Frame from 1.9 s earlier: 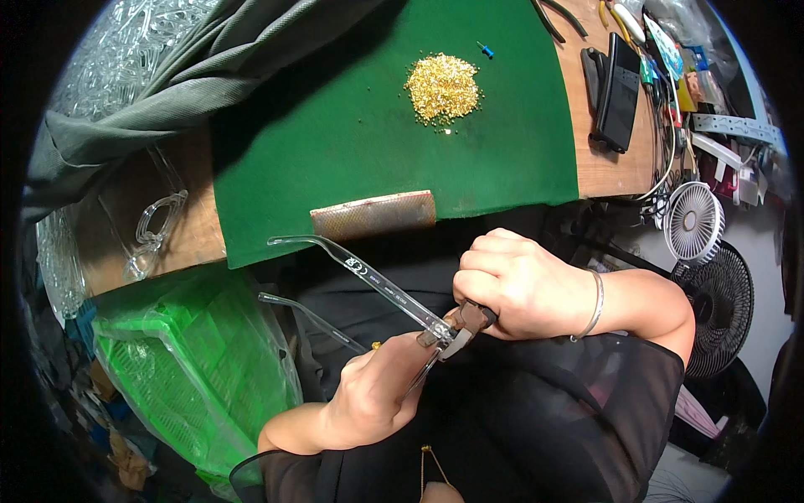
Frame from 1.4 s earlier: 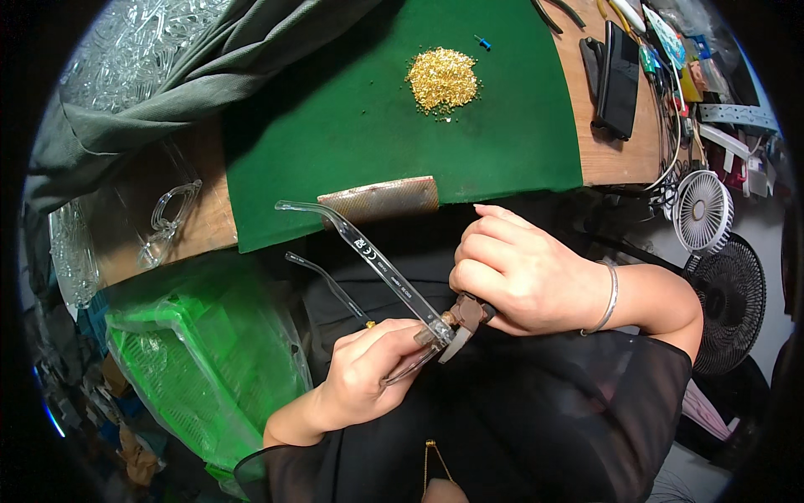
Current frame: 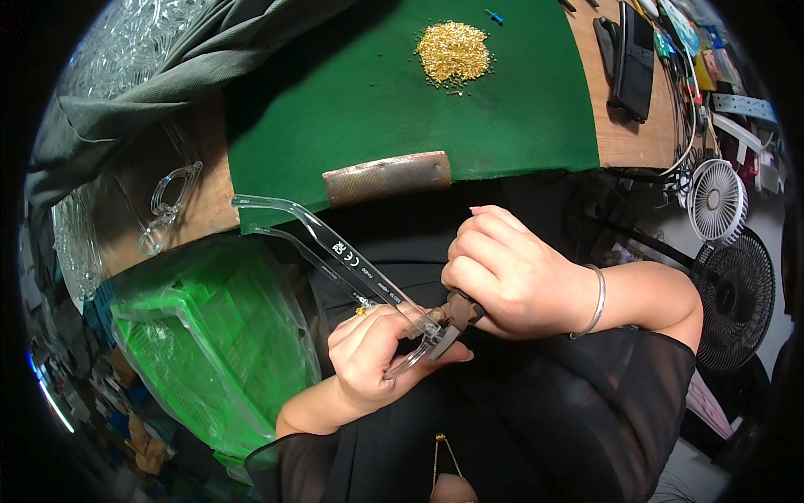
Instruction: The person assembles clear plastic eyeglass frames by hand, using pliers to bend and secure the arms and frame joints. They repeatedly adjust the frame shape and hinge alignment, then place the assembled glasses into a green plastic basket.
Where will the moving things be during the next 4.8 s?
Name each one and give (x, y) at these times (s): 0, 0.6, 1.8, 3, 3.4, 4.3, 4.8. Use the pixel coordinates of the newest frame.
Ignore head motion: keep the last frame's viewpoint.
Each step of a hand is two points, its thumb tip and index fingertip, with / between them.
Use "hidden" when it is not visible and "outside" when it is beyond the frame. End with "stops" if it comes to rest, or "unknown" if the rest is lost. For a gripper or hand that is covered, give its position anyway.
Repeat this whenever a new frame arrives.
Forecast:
clear plastic eyeglass frame: (383, 299) (390, 291) (355, 351) (405, 286) (403, 279) (403, 260) (328, 306)
rusty pliers with white padded jaw: (460, 312) (457, 313) (493, 121) (476, 298) (471, 301) (468, 276) (484, 149)
left hand: (467, 356)/(424, 316) (463, 343)/(431, 316) (321, 327)/(351, 269) (479, 332)/(424, 329) (459, 324)/(422, 329) (444, 304)/(412, 310) (403, 362)/(357, 363)
right hand: (467, 298)/(466, 282) (457, 297)/(469, 285) (465, 150)/(456, 132) (492, 294)/(462, 263) (478, 290)/(461, 269) (480, 274)/(465, 249) (494, 163)/(480, 121)

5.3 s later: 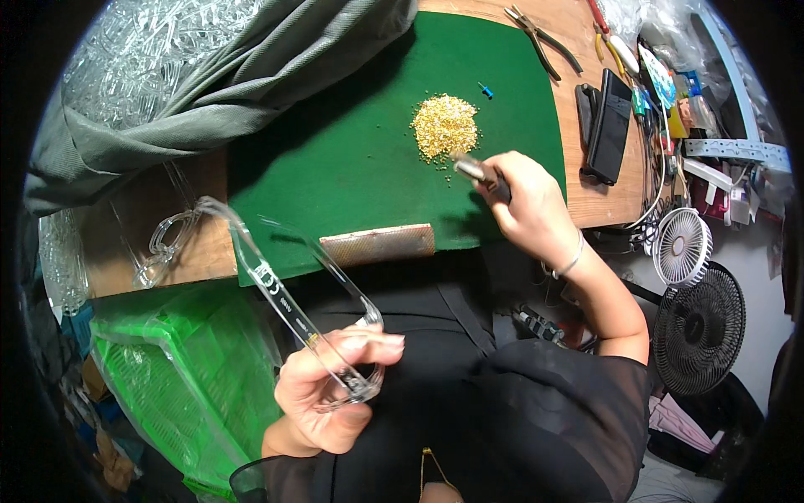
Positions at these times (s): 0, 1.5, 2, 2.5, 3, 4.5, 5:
clear plastic eyeglass frame: (324, 340) (397, 320) (396, 325) (400, 327) (401, 329) (407, 336) (409, 337)
rusty pliers with white padded jaw: (486, 177) (528, 356) (523, 370) (533, 371) (526, 375) (524, 375) (530, 384)
left hand: (369, 423)/(351, 335) (449, 365)/(426, 302) (452, 375)/(430, 314) (460, 381)/(439, 317) unknown
right hand: (486, 195)/(485, 170) (446, 359)/(453, 343) (450, 371)/(451, 355) (452, 377)/(455, 361) (454, 379)/(453, 362) (458, 384)/(457, 374) (462, 389)/(459, 373)

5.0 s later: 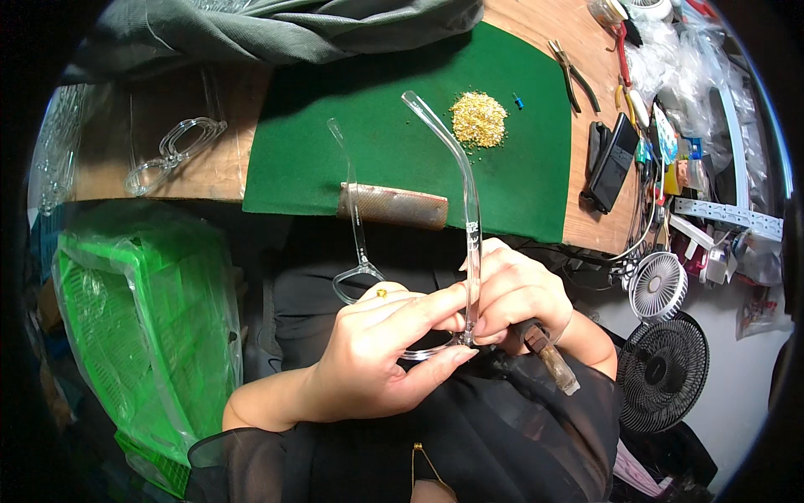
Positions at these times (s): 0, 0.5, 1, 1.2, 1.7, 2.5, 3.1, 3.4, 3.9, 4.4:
clear plastic eyeglass frame: (425, 284) (427, 282) (422, 290) (422, 295) (409, 291) (406, 291) (406, 289) (407, 284) (399, 248) (392, 223)
rusty pliers with white padded jaw: (540, 343) (539, 340) (486, 318) (476, 329) (474, 342) (470, 337) (466, 336) (460, 331) (465, 197) (490, 159)
left hand: (455, 351)/(466, 283) (458, 347)/(470, 285) (440, 360)/(464, 303) (438, 366)/(468, 315) (430, 367)/(457, 331) (430, 364)/(454, 329) (424, 358)/(461, 323) (426, 353)/(457, 312) (418, 334)/(414, 233) (421, 314)/(402, 227)
right hand: (470, 346)/(472, 326) (467, 345)/(470, 324) (472, 314)/(472, 292) (472, 319)/(464, 300) (470, 320)/(470, 304) (463, 316)/(468, 299) (463, 325)/(474, 306) (455, 324)/(464, 304) (473, 209)/(473, 164) (488, 172)/(496, 163)

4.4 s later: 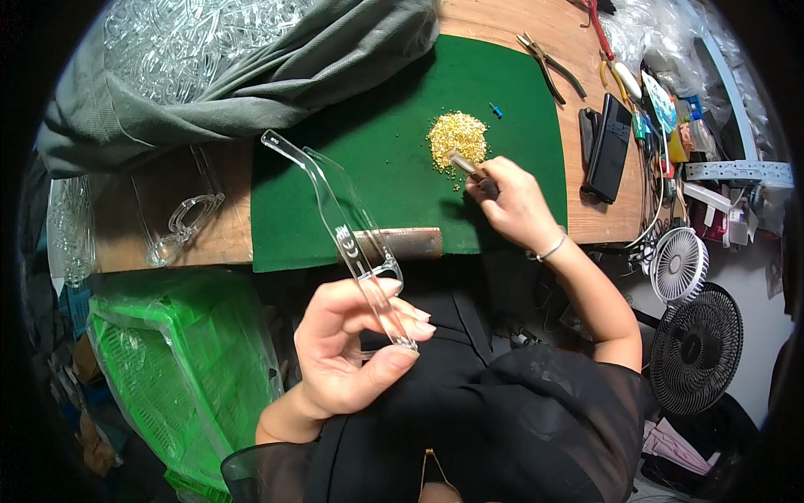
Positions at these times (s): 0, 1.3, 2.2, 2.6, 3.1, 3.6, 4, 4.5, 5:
clear plastic eyeglass frame: (371, 279) (415, 300) (418, 306) (418, 308) (417, 311) (413, 313) stops
rusty pliers with white padded jaw: (479, 177) (528, 355) (524, 357) (520, 356) (494, 326) (481, 340) (490, 346) stops
left hand: (409, 355)/(380, 282) (467, 372)/(445, 291) (462, 375)/(446, 297) (461, 377)/(447, 299) (458, 381)/(448, 311) (453, 377)/(453, 320) (449, 374)/(462, 334) (446, 364)/(467, 335) (451, 362)/(467, 335)
right hand: (479, 191)/(485, 180) (461, 358)/(459, 343) (462, 359)/(458, 345) (459, 362)/(456, 345) (481, 322)/(477, 304) (476, 335)/(470, 316) (482, 335)/(486, 319) (481, 337)/(470, 312) (482, 331)/(481, 317)

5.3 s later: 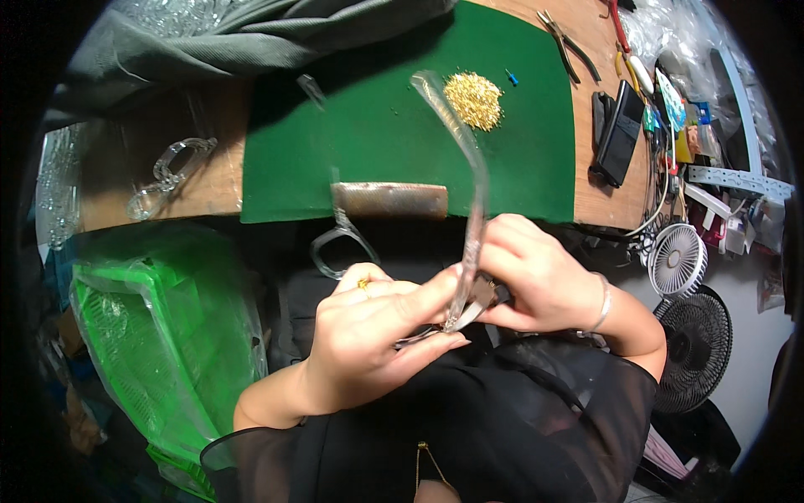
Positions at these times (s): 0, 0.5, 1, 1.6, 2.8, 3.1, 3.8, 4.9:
clear plastic eyeglass frame: (402, 264) (389, 248) (334, 264) (144, 193) (163, 183) stops
rusty pliers with white padded jaw: (481, 293) (485, 196) (482, 179) (491, 199) (525, 178) (506, 209) (493, 216) (485, 154)
left hand: (452, 339)/(457, 272) (395, 352)/(390, 215) (240, 287)/(273, 228) (132, 183)/(133, 172) (211, 62)/(189, 35) outside unknown
right hand: (475, 301)/(483, 272) (467, 219)/(466, 198) (467, 211)/(466, 192) (469, 214)/(469, 196) (481, 185)/(488, 187) (471, 209)/(480, 202) (461, 203)/(470, 201) (481, 162)/(488, 152)

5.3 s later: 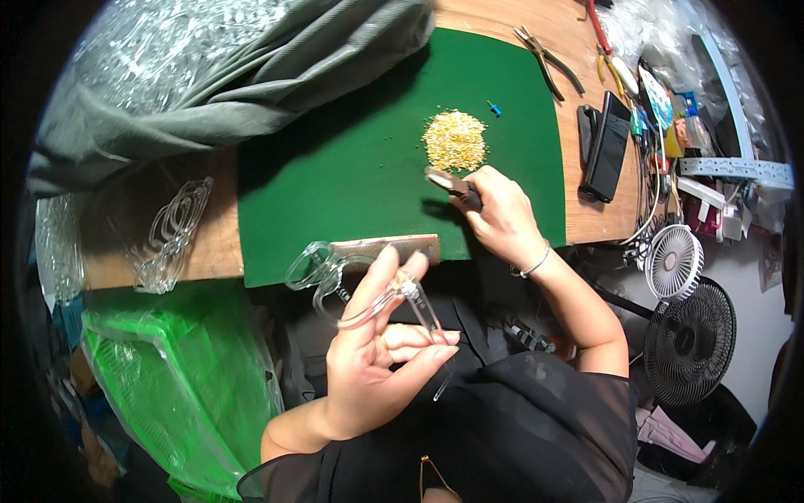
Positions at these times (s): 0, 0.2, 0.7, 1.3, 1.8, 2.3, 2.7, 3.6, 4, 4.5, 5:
rusty pliers with white padded jaw: (460, 190) (501, 199) (535, 343) (532, 336) (534, 338) (481, 326) (480, 341) (486, 343) (482, 341) (476, 333) (464, 248)
clear plastic eyeglass frame: (356, 284) (359, 277) (390, 296) (387, 295) (397, 294) (394, 301) (389, 305) (394, 292) (386, 292) (384, 287) (373, 297)
left hand: (442, 352)/(379, 246) (446, 346)/(389, 243) (460, 373)/(429, 265) (460, 374)/(435, 268) (460, 377)/(439, 271) (449, 388)/(434, 289) (448, 394)/(446, 307) (445, 380)/(466, 322) (444, 381)/(466, 323) (442, 373)/(452, 309) (441, 375)/(416, 281)
right hand: (462, 205)/(466, 190) (473, 222)/(475, 213) (452, 346)/(459, 328) (455, 347)/(464, 330) (461, 349)/(467, 330) (475, 329)/(467, 308) (474, 340)/(468, 323) (483, 333)/(476, 313) (477, 333)/(479, 314) (471, 330)/(476, 311) (478, 258)/(465, 214)

